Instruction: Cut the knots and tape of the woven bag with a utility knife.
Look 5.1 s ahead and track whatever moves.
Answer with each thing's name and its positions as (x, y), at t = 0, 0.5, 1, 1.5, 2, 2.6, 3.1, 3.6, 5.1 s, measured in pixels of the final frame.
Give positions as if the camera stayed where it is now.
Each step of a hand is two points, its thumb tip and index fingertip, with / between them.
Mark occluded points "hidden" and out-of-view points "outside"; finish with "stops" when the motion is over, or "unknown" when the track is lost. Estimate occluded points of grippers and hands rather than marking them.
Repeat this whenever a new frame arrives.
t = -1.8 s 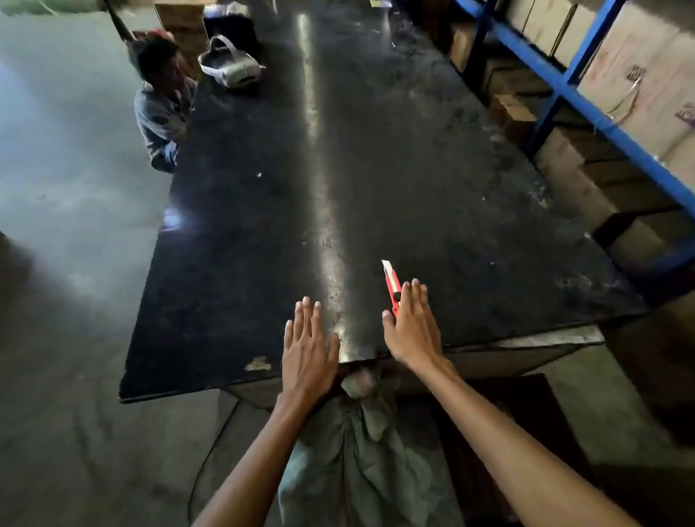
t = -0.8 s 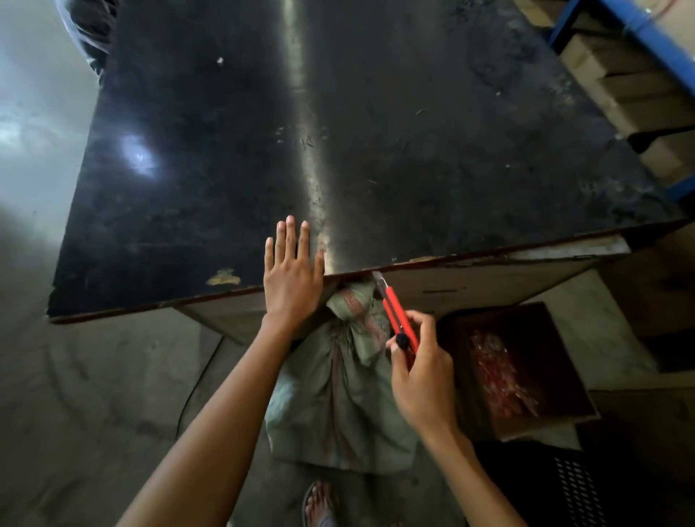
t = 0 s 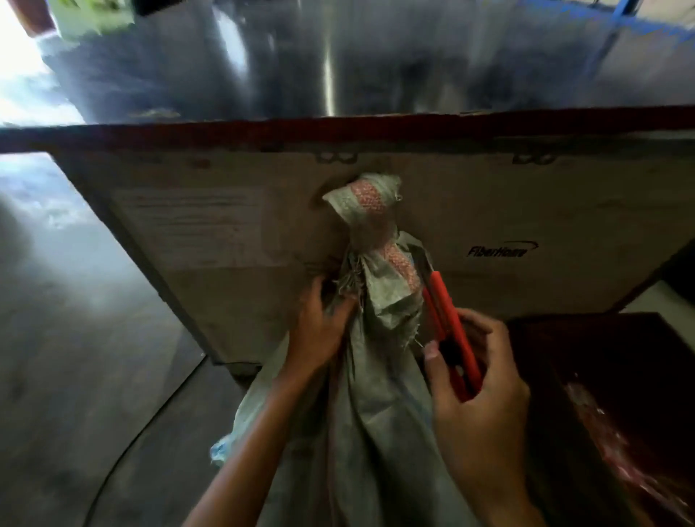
red utility knife: (451, 329) (499, 400) (507, 443) (499, 448) (541, 505) outside outside outside (471, 517)
green striped woven bag: (364, 391) (373, 388) (391, 477) (381, 493) (388, 471) (371, 468) (373, 475) (378, 478) (403, 479)
left hand: (359, 290)/(339, 272) (397, 367)/(389, 343) (407, 437)/(418, 449) (435, 524)/(419, 453) (405, 433)/(409, 410) (364, 427)/(367, 400) (369, 449)/(369, 412) (379, 452)/(379, 421) (404, 440)/(403, 437)
right hand: (422, 345)/(443, 313) (476, 413)/(472, 412) (491, 446)/(481, 467) (490, 457)/(475, 461) outside/(525, 504) outside/(446, 519) outside/(462, 508) outside/(461, 504) outside/(496, 508)

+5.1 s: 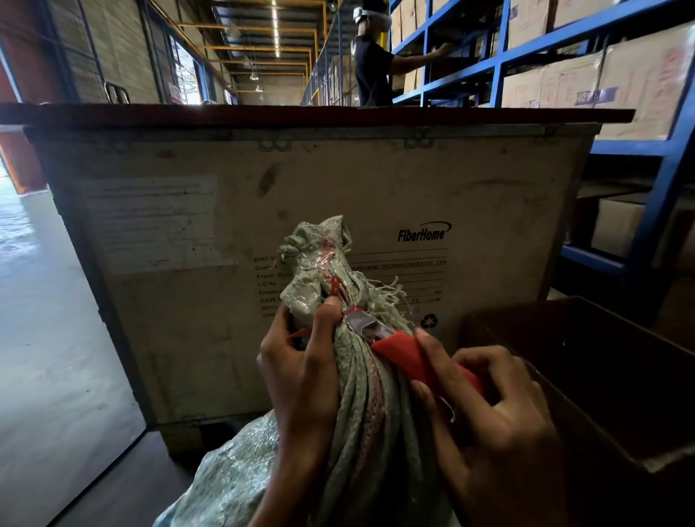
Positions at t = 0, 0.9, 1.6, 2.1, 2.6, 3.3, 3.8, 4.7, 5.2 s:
red utility knife: (406, 353) (529, 304) (431, 321) (462, 336) (502, 322) (399, 341) (366, 355) (476, 341) (504, 337)
green striped woven bag: (358, 424) (437, 450) (367, 440) (366, 442) (391, 448) (356, 424) (334, 427) (406, 459) (407, 457)
left hand: (333, 294)/(334, 301) (445, 352)/(441, 323) (334, 300)/(377, 330) (327, 307)/(361, 317) (367, 314)/(382, 324) (331, 288)/(348, 298) (306, 289)/(316, 287) (426, 333)/(418, 331) (392, 317)/(405, 399)
right hand: (419, 384)/(424, 327) (524, 327)/(524, 297) (432, 348)/(418, 322) (376, 407)/(429, 325) (444, 364)/(470, 316) (395, 367)/(394, 299) (354, 387)/(357, 309) (430, 360)/(441, 326) (471, 361)/(464, 322)

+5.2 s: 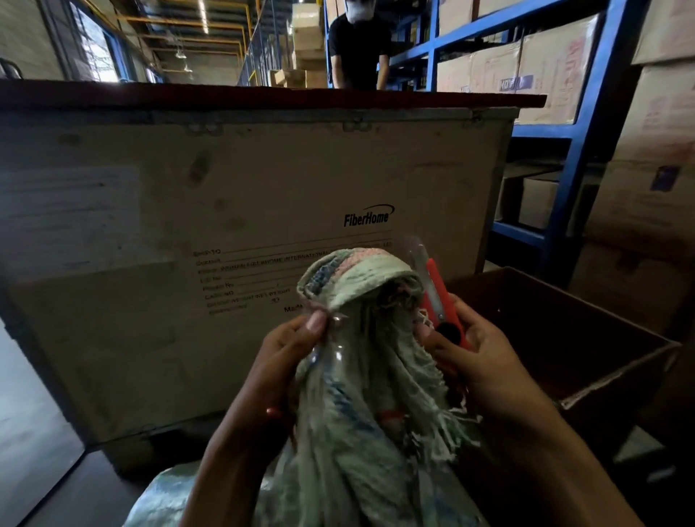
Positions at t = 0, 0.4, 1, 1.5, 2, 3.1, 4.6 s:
red utility knife: (441, 306) (432, 323) (401, 317) (425, 311) (399, 326) (417, 331) (350, 345)
green striped woven bag: (358, 429) (365, 452) (322, 462) (318, 453) (315, 452) (339, 470) (309, 438)
left hand: (336, 297)/(353, 375) (368, 371)/(358, 311) (323, 313)/(297, 310) (300, 308)/(302, 320) (272, 314)/(298, 302) (360, 399)/(340, 305) (298, 294)/(302, 298)
right hand: (413, 332)/(406, 297) (392, 342)/(410, 307) (337, 379)/(383, 299) (373, 351)/(413, 296) (360, 351)/(379, 316) (388, 380)/(404, 312) (343, 369)/(337, 345)

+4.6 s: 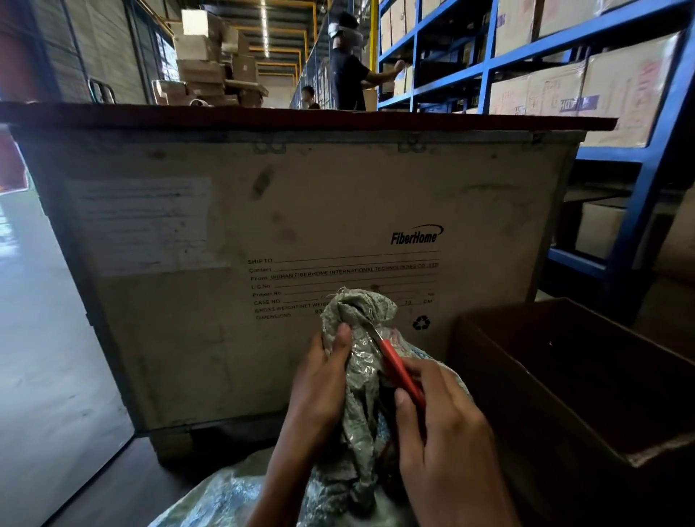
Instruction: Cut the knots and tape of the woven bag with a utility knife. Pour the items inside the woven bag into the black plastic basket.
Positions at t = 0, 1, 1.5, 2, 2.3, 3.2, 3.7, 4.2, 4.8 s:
red utility knife: (399, 367) (481, 378) (515, 375) (435, 393) (469, 379) hidden hidden hidden hidden
green striped woven bag: (350, 456) (375, 475) (383, 491) (361, 485) (353, 498) outside (328, 509) (338, 431) (314, 445)
left hand: (349, 310)/(349, 313) (364, 319)/(370, 335) (369, 429)/(372, 374) (296, 317)/(349, 320) (332, 355)/(328, 343) (345, 424)/(350, 386) (291, 339)/(302, 315) (299, 324)/(307, 328) (322, 342)/(330, 340)
right hand: (390, 390)/(385, 365) (414, 377)/(435, 346) (474, 383)/(474, 344) (382, 404)/(411, 366) (470, 350)/(460, 369) outside (348, 347)/(351, 367) (415, 338)/(411, 344) (339, 369)/(336, 387)

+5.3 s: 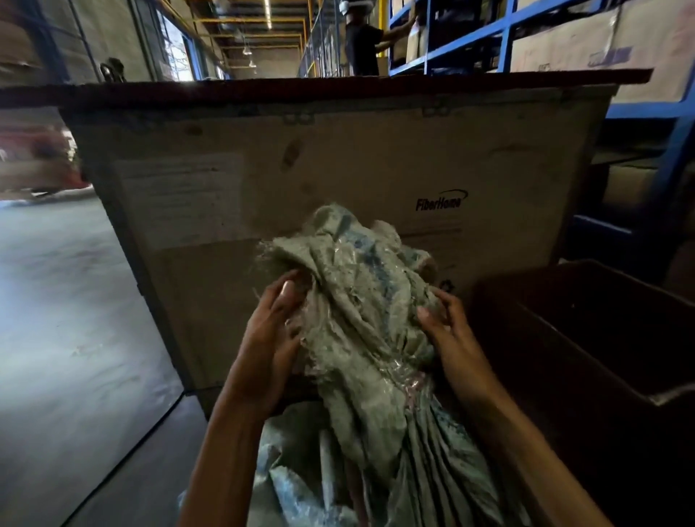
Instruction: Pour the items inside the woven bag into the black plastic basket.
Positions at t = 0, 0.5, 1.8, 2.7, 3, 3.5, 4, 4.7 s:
green striped woven bag: (369, 397) (395, 431) (378, 445) (384, 458) (390, 460) (393, 457) (392, 467) (391, 451)
left hand: (304, 287)/(308, 274) (366, 315)/(378, 372) (304, 320)/(303, 314) (303, 352)/(314, 347) (321, 332)/(325, 342) (331, 333)/(332, 350) (333, 346)/(341, 321) (384, 387)/(382, 384)
right hand: (417, 310)/(416, 289) (426, 318)/(455, 283) (454, 363)/(483, 321) (486, 372)/(496, 341) (481, 351)/(485, 328) (505, 353)/(509, 321) (443, 398)/(414, 418) (431, 377)/(415, 367)

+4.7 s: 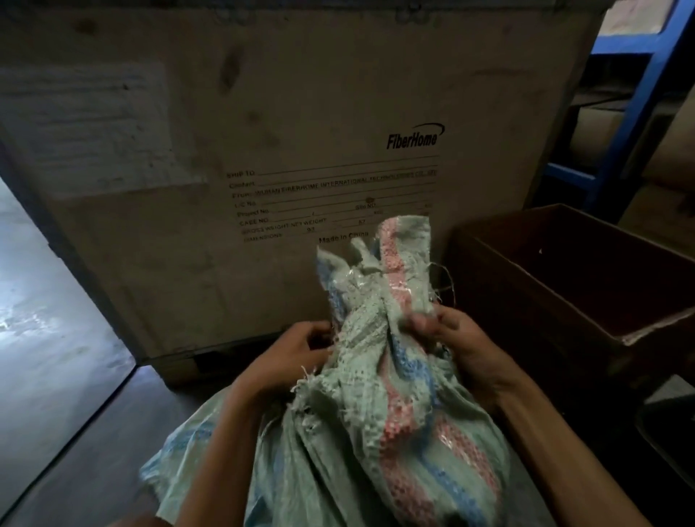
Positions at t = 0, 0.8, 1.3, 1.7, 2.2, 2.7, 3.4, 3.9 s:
green striped woven bag: (364, 413) (383, 403) (377, 409) (350, 420) (340, 356) hidden hidden hidden
left hand: (355, 345)/(353, 342) (233, 303)/(234, 310) (361, 354)/(316, 278) (352, 311)/(333, 331) (315, 417)/(307, 370) unknown
right hand: (409, 334)/(390, 323) (517, 308)/(518, 290) (428, 318)/(425, 288) (388, 335)/(415, 297) (454, 380)/(439, 404) unknown

